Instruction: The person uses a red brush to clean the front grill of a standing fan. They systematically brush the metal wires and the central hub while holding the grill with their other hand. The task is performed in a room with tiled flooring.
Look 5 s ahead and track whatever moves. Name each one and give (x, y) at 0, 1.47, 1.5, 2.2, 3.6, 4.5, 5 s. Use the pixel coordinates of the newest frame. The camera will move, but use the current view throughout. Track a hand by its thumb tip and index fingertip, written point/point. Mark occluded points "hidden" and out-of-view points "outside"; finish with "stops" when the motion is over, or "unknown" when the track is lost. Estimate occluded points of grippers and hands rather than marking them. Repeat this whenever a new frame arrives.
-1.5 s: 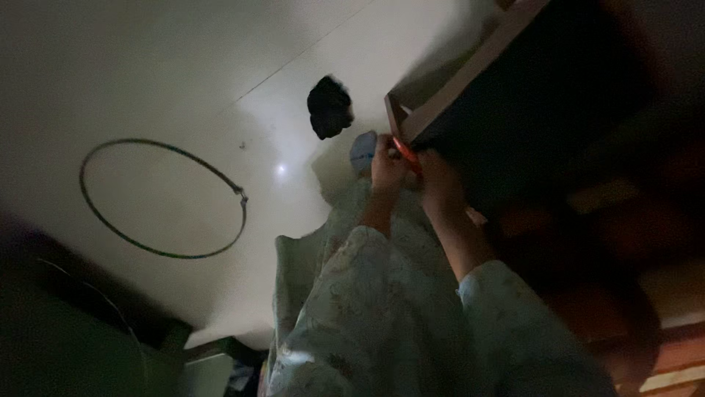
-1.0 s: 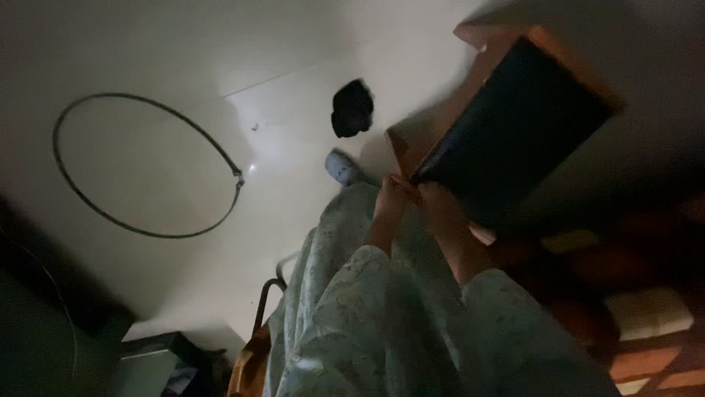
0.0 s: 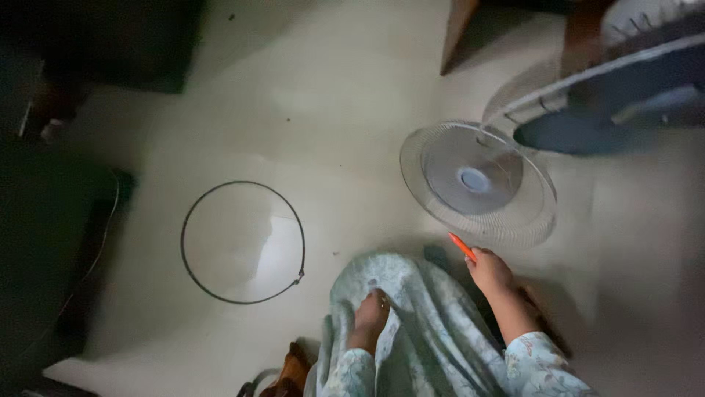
red paint brush: (465, 249) (473, 237) (474, 237) (489, 230) (462, 226) (492, 210) (500, 222)
round wire front fan grill: (476, 181) (441, 200) (441, 198) (445, 203) (467, 201) (461, 198) (470, 199)
left hand: (385, 296)/(380, 290) (468, 248)/(460, 231) (469, 247)/(463, 230) (519, 253)/(508, 235) (393, 187)/(413, 167) (394, 185)/(411, 166) (398, 181)/(409, 164)
right hand: (466, 256)/(474, 255) (476, 254)/(476, 246) (476, 255)/(477, 248) (483, 244)/(484, 238) (461, 238)/(460, 229) (491, 227)/(487, 219) (502, 234)/(504, 225)

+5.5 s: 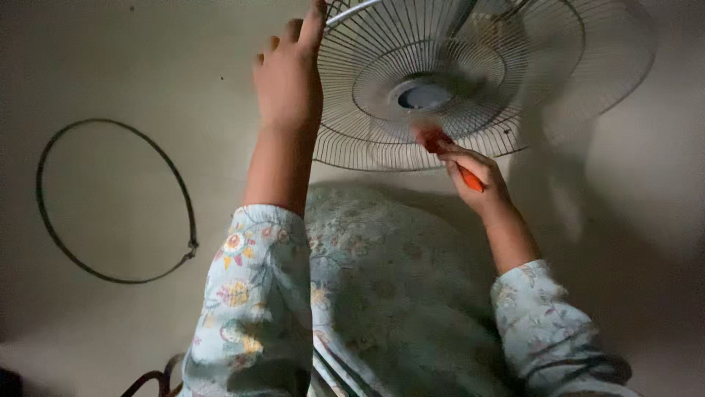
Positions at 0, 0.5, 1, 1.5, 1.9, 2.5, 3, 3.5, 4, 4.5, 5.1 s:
red paint brush: (446, 151) (461, 85) (472, 84) (577, 67) (441, 157) (508, 96) (541, 75) (547, 59) (392, 98) (464, 68) (420, 88)
round wire front fan grill: (446, 79) (439, 73) (430, 80) (434, 76) (431, 74) (424, 76) (421, 77) (416, 81) (425, 76) (428, 80) (426, 85)
left hand: (298, 55)/outside (295, 57)/(316, 2) (293, 56)/(305, 4) (291, 54)/outside (289, 58)/(299, 5) (289, 63)/(298, 8) (294, 60)/(306, 7) (300, 61)/(313, 24) (305, 67)/(316, 17) (305, 67)/(317, 25) (303, 73)/(318, 26)
right hand: (450, 155)/(444, 145) (466, 107)/(456, 96) (469, 118)/(460, 105) (574, 117)/(567, 85) (448, 162)/(446, 154) (494, 141)/(512, 111) (497, 110)/(540, 84) (503, 108)/(514, 91) (416, 130)/(412, 118) (438, 114)/(439, 105) (421, 122)/(424, 91)

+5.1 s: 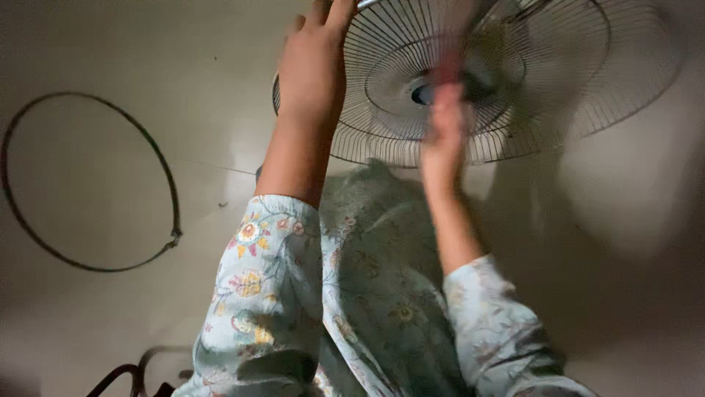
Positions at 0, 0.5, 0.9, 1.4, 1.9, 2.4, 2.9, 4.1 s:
red paint brush: (446, 77) (516, 83) (437, 100) (440, 78) (479, 91) (444, 115) (458, 117) (486, 144)
round wire front fan grill: (457, 75) (457, 76) (462, 73) (460, 77) (453, 80) (441, 71) (447, 70) (444, 82)
left hand: (326, 45)/outside (331, 44)/outside (332, 50)/outside (337, 49)/(361, 10) (333, 45)/(351, 15) (346, 49)/(337, 8) (325, 55)/(334, 17) (375, 106)/(311, 83)
right hand: (441, 114)/(450, 81) (488, 105)/(519, 81) (429, 134)/(429, 114) (444, 120)/(443, 97) (489, 119)/(483, 112) (447, 145)/(442, 131) (473, 134)/(468, 121) (512, 156)/(490, 147)

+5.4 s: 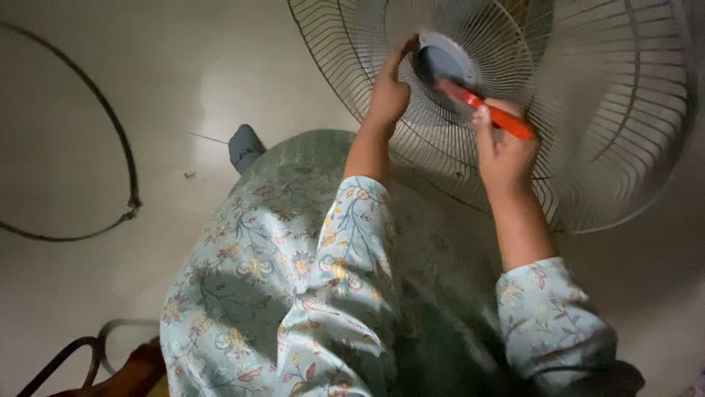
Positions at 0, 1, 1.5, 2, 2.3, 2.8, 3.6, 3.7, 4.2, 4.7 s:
red paint brush: (479, 104) (496, 102) (476, 103) (487, 102) (484, 99) (494, 116) (479, 109) (472, 112) (486, 98) (450, 115)
round wire front fan grill: (468, 68) (478, 61) (488, 54) (519, 55) (515, 59) (512, 63) (518, 52) (520, 55) (514, 56) (522, 52)
right hand: (488, 110)/(489, 105) (504, 102)/(502, 99) (483, 112)/(490, 103) (490, 106)/(489, 103) (486, 109)/(488, 105) (517, 124)/(502, 119) (498, 128)/(483, 119) (491, 133)/(476, 121) (489, 96)/(490, 97) (435, 149)/(424, 137)

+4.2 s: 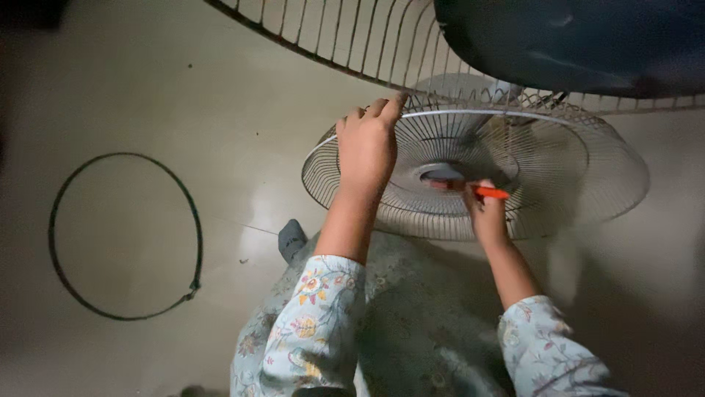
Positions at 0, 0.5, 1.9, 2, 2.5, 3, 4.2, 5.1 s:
red paint brush: (466, 187) (442, 203) (461, 209) (465, 209) (468, 197) (491, 210) (493, 188) (411, 199)
left hand: (383, 123)/(401, 94) (384, 126)/(401, 93) (381, 125)/(396, 96) (379, 125)/(394, 97) (379, 123)/(394, 93) (376, 126)/(395, 93) (374, 130)/(391, 99) (372, 136)/(391, 104)
right hand: (468, 186)/(469, 187) (435, 231)/(424, 223) (478, 215)/(468, 212) (479, 212)/(472, 215) (464, 207)/(467, 203) (495, 223)/(491, 219) (483, 213)/(483, 203) (419, 188)/(407, 192)

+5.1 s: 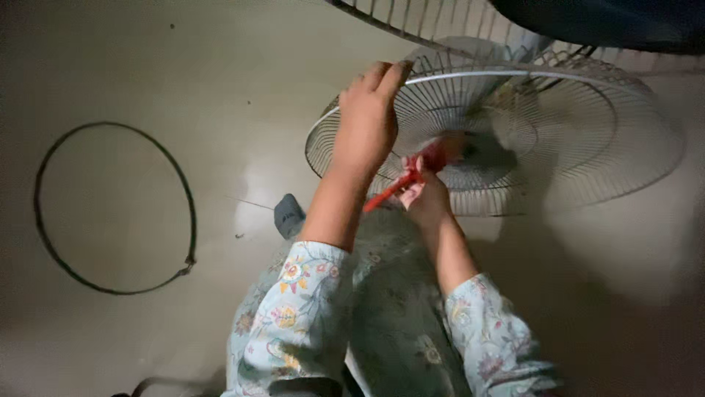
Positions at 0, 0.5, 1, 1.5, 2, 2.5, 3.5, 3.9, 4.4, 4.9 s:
red paint brush: (416, 171) (452, 189) (408, 139) (465, 201) (403, 145) (442, 167) (459, 165) (427, 166) (449, 177) (419, 148)
left hand: (382, 97)/(407, 59) (364, 113)/(394, 66) (380, 118)/(398, 65) (357, 122)/(371, 59) (378, 135)/(380, 86) (363, 143)/(379, 91) (358, 148)/(379, 94) stops
right hand: (425, 159)/(412, 164) (441, 189)/(453, 171) (396, 144)/(405, 125) (459, 194)/(464, 182) (398, 153)/(402, 139) (441, 158)/(447, 151) (455, 167)/(465, 150) (414, 165)/(439, 144) (437, 173)/(455, 156) (416, 161)/(435, 129)

